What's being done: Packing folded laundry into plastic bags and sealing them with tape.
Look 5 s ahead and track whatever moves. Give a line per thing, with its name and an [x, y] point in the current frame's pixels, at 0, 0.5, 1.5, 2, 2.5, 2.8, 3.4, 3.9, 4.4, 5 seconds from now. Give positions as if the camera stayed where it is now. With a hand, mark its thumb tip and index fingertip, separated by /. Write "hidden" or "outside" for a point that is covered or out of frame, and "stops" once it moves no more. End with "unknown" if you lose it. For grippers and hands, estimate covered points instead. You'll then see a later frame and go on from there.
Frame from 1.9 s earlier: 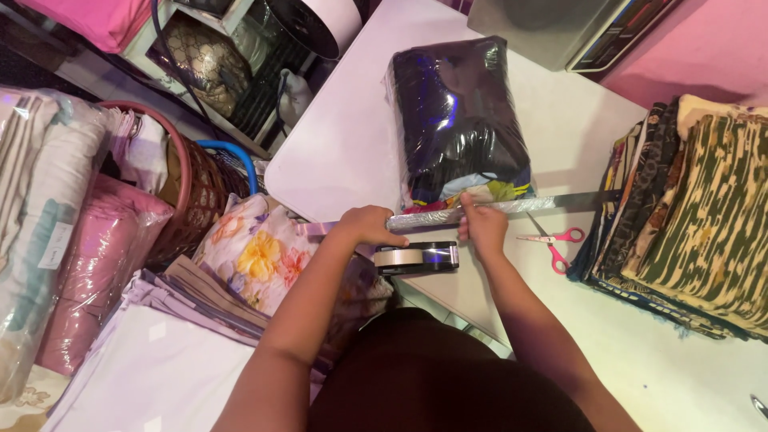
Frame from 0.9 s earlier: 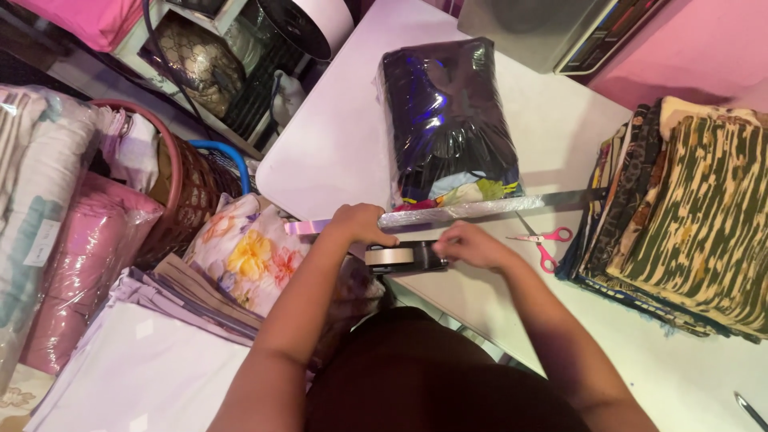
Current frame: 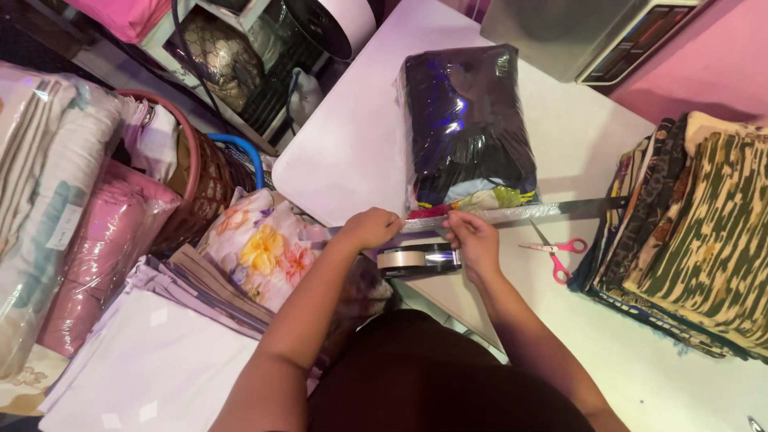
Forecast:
long metal ruler: [468, 220] [465, 219] [463, 219] [464, 217] [462, 218] [462, 218] [463, 220] [430, 214] [410, 212] [380, 208]
left hand: [403, 222]/[394, 230] [403, 224]/[395, 232] [409, 244]/[395, 229] [406, 244]/[394, 229] [406, 244]/[395, 232] [406, 244]/[395, 230] [374, 229]/[377, 226] [349, 206]/[351, 208] [328, 199]/[329, 197] [343, 202]/[348, 202]
right hand: [452, 217]/[448, 213] [442, 209]/[455, 229] [470, 257]/[470, 267] [505, 229]/[494, 237] [499, 200]/[495, 221] [489, 251]/[498, 263] [550, 208]/[559, 209] [529, 217]/[534, 221] [528, 226]/[538, 231] [524, 235]/[535, 234]

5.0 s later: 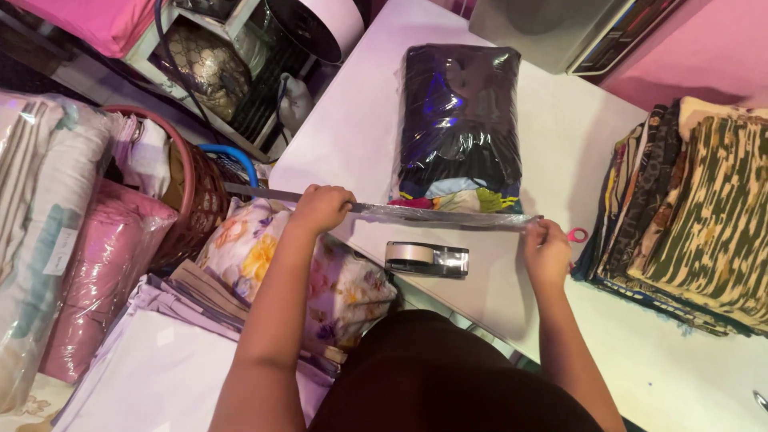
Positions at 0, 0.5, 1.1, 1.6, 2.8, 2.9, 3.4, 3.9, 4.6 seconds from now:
clear plastic bag of dark folded laundry: [460, 132] [458, 136] [462, 140] [456, 138] [458, 132] [458, 133] [449, 145] [449, 145] [456, 135]
long metal ruler: [384, 210] [355, 213] [340, 214] [336, 203] [260, 193] [254, 184] [354, 61] [400, 118] [634, 117]
left hand: [347, 206]/[351, 206] [317, 212]/[315, 211] [334, 211]/[335, 208] [373, 211]/[368, 210] [327, 207]/[326, 205] [323, 201]/[323, 200] [301, 104]/[300, 91] [395, 37]/[410, 16] [407, 225]/[383, 218]
right hand: [530, 228]/[540, 226] [538, 219]/[544, 226] [533, 224]/[532, 221] [526, 219]/[533, 209] [533, 213]/[535, 209] [531, 214]/[535, 208] [534, 227]/[550, 212] [390, 207]/[397, 209] [532, 204]/[533, 202]

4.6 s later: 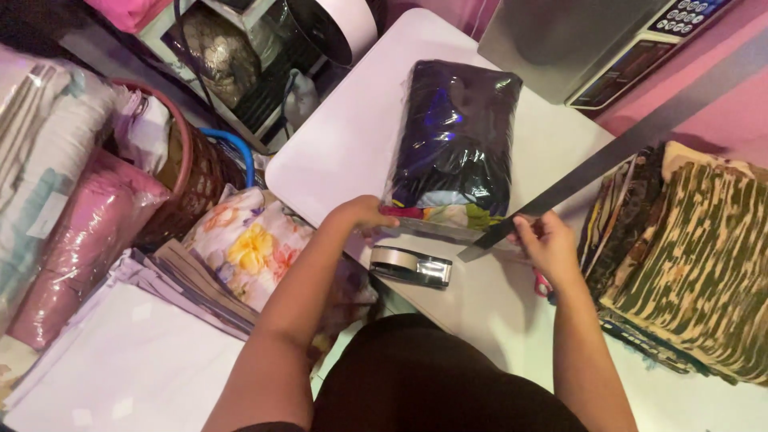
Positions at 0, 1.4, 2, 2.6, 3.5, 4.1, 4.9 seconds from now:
long metal ruler: [624, 150] [458, 83] [391, 103] [380, 89] [428, 87] [433, 92] [414, 95]
black tape dispenser: [410, 266] [410, 266] [410, 266] [410, 266] [410, 266] [439, 265] [446, 266]
left hand: [397, 227]/[375, 217] [389, 221]/[378, 226] [391, 220]/[389, 224] [377, 186]/[379, 174] [393, 197]/[398, 163] [406, 196]/[402, 186] [408, 192]/[399, 187]
right hand: [521, 220]/[521, 219] [398, 184]/[410, 194] [376, 235]/[389, 215] [390, 222]/[397, 220] [413, 226]/[413, 221] [463, 265]/[464, 264] [449, 287]/[457, 260]

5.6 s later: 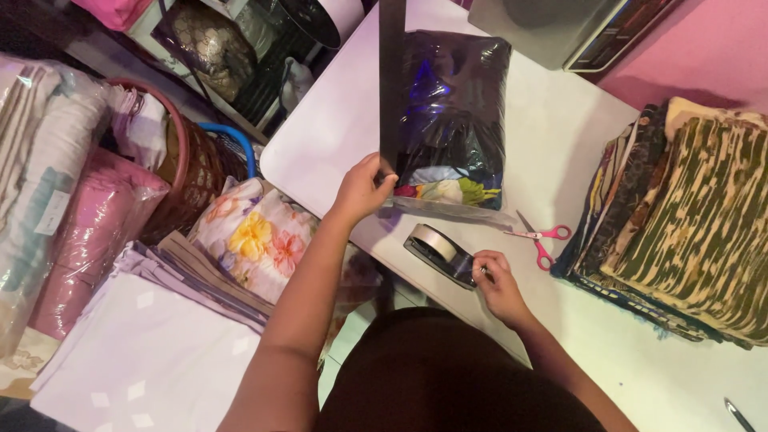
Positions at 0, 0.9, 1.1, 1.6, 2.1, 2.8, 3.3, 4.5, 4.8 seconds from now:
long metal ruler: [391, 84] [393, 85] [393, 86] [395, 85] [407, 78] [437, 73] [411, 59] [596, 86] [619, 81]
left hand: [395, 178]/[387, 174] [395, 177]/[387, 176] [396, 177]/[387, 176] [396, 177]/[387, 175] [392, 179]/[393, 166] [395, 180]/[398, 157] [395, 164]/[395, 156] [524, 197]/[533, 197] [538, 192]/[541, 179]
right hand: [473, 271]/[473, 267] [497, 277]/[485, 280] [494, 284]/[482, 288] [490, 280]/[486, 298] [414, 235]/[418, 232] [404, 202]/[420, 208] [487, 204]/[498, 192] [503, 225]/[507, 220] [492, 214]/[499, 210]

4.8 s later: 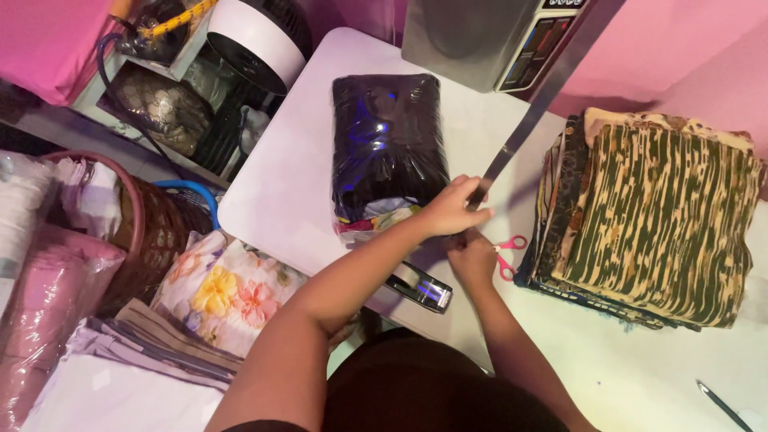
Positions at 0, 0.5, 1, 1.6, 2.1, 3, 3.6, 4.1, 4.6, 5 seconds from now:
long metal ruler: [540, 102] [500, 101] [514, 113] [508, 119] [509, 124] [497, 116] [493, 111] [540, 113] [495, 111] [519, 107]
black tape dispenser: [416, 286] [416, 286] [422, 281] [420, 280] [420, 281] [388, 293] stops
left hand: [487, 213]/[487, 200] [467, 200]/[481, 199] [465, 208]/[479, 210] [464, 205]/[474, 211] [463, 208]/[476, 212] [459, 212]/[470, 214] [460, 205]/[469, 207] [460, 199]/[474, 199] [459, 202]/[470, 203] [461, 205]/[473, 207]
right hand: [451, 237]/[457, 232] [451, 262]/[454, 264] [465, 295]/[461, 299] [466, 302]/[460, 309] [460, 308]/[456, 313] [418, 298]/[433, 260] [461, 239]/[452, 240] [430, 231]/[420, 237] [461, 242]/[459, 230] [404, 293]/[407, 294]

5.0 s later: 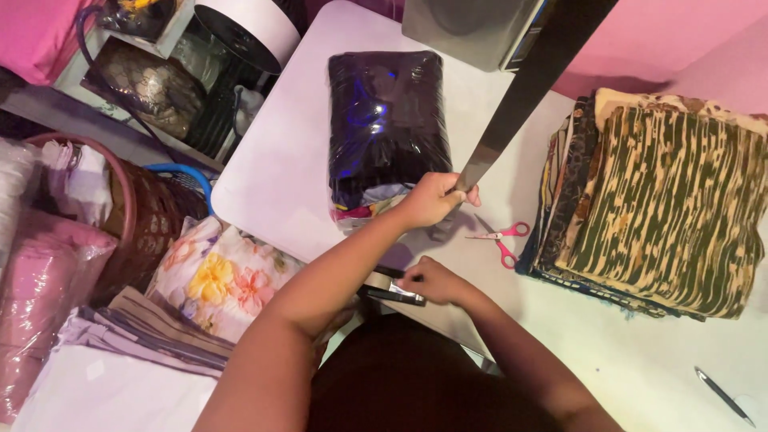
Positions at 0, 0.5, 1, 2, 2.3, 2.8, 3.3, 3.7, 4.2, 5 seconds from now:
clear plastic bag of dark folded laundry: [389, 134] [390, 135] [392, 134] [389, 135] [390, 135] [383, 137] [392, 142] [389, 140] [392, 145] [378, 149]
long metal ruler: [524, 94] [517, 94] [515, 93] [511, 82] [530, 86] [512, 82] [472, 164] [459, 199] stops
left hand: [462, 196]/[474, 198] [463, 196]/[474, 198] [463, 196]/[475, 197] [460, 192]/[473, 192] [462, 195]/[475, 197] [511, 143]/[526, 116] [449, 212]/[480, 200] [390, 181]/[355, 143] [329, 173]/[336, 172] [271, 141]/[283, 142]
right hand: [403, 285]/[405, 287] [439, 288]/[439, 301] [439, 295]/[439, 308] [431, 224]/[421, 224] [434, 244]/[431, 234] [479, 198]/[488, 177] [494, 279]/[501, 263] [439, 244]/[463, 215] [444, 85]/[450, 81] [449, 105]/[450, 101]

